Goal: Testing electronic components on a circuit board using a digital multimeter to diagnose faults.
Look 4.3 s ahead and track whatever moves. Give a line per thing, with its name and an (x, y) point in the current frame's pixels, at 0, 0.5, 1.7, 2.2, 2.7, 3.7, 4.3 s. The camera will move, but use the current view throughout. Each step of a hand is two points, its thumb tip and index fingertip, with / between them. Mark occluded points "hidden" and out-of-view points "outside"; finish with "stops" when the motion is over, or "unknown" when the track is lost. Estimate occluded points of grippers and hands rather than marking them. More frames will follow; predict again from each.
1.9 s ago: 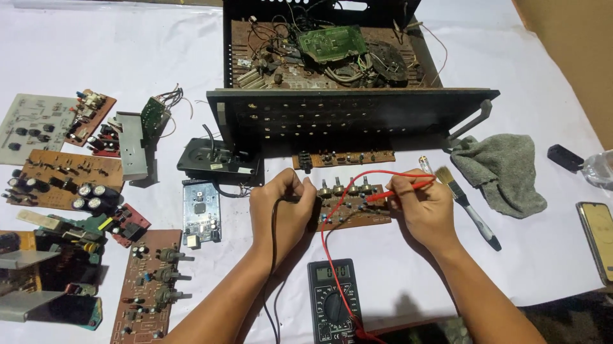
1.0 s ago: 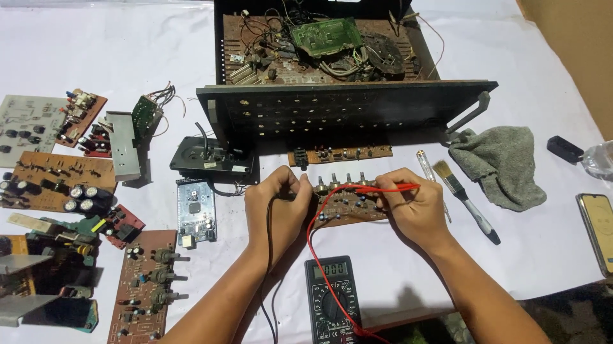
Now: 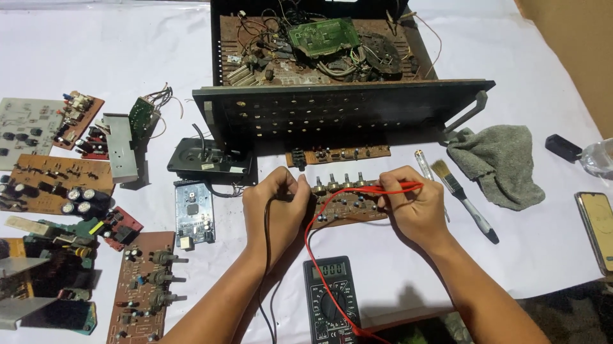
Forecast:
red multimeter probe: (393, 187) (394, 186) (392, 188) (411, 183) (399, 195) stops
left hand: (299, 179)/(296, 201) (299, 178)/(296, 200) (299, 179)/(296, 200) (301, 185)/(299, 205) stops
right hand: (384, 173)/(378, 186) (384, 173)/(380, 190) (382, 176)/(378, 189) (406, 172)/(401, 186) (391, 182)/(388, 198) stops

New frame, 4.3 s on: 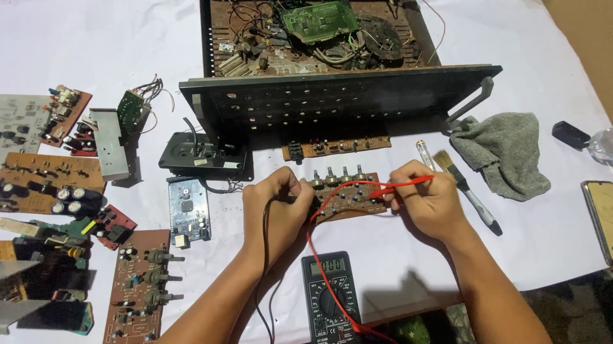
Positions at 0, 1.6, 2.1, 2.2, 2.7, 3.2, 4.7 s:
red multimeter probe: (399, 186) (391, 171) (392, 172) (392, 172) (392, 174) (391, 175) (408, 175)
left hand: (299, 183)/(296, 203) (300, 188)/(295, 201) (301, 192)/(296, 204) (301, 192)/(296, 204) (299, 191)/(295, 202) (299, 190)/(296, 204) (291, 174)/(290, 195)
right hand: (392, 173)/(389, 192) (396, 146)/(396, 174) unknown

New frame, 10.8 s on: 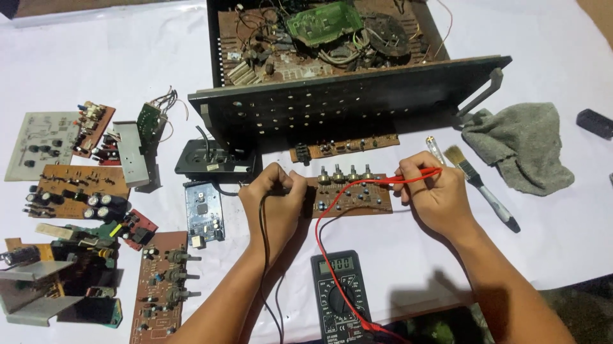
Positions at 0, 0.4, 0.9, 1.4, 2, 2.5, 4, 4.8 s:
left hand: (290, 174)/(290, 193) (291, 174)/(290, 194) (292, 173)/(285, 198) (288, 172)/(281, 196) (294, 175)/(284, 198) (300, 177)/(289, 199) (299, 183)/(289, 203) (294, 182)/(292, 201)

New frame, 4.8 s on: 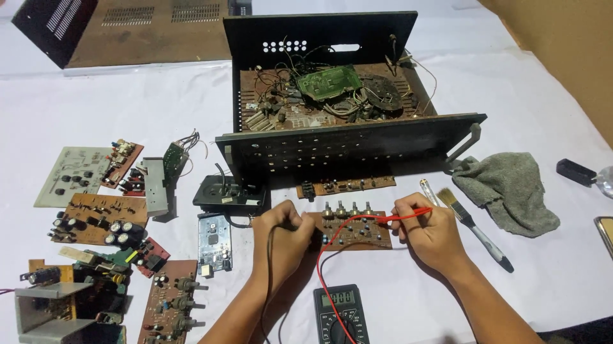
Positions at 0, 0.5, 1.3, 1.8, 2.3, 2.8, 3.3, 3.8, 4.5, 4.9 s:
red multimeter probe: (402, 216) (413, 211) (411, 210) (411, 211) (405, 210) (404, 213) (405, 210) (413, 208) (402, 210) (407, 209)
left hand: (300, 215)/(297, 233) (305, 219)/(303, 235) (305, 214)/(303, 232) (303, 212)/(301, 229) (306, 210)/(302, 227) (309, 209)/(304, 227) (306, 202)/(302, 220) (307, 203)/(302, 221) (309, 209)/(306, 227) (309, 208)/(306, 227)

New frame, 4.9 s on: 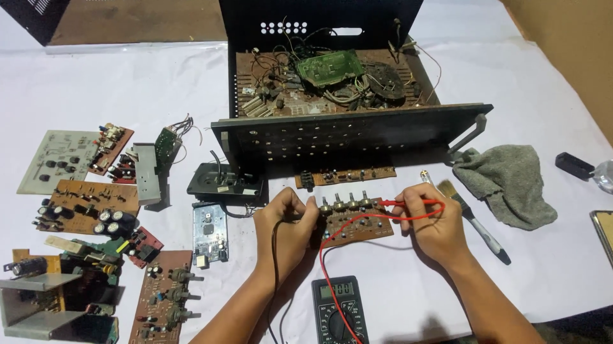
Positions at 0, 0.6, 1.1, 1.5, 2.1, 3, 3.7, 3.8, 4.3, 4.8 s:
red multimeter probe: (408, 203) (396, 209) (393, 212) (392, 211) (390, 212) (390, 212) (387, 213) stops
right hand: (406, 191)/(396, 205) (395, 197)/(388, 212) (392, 200)/(384, 212) (388, 199)/(380, 209) (386, 201)/(380, 214) (387, 201)/(380, 214) (383, 201)/(375, 212) stops

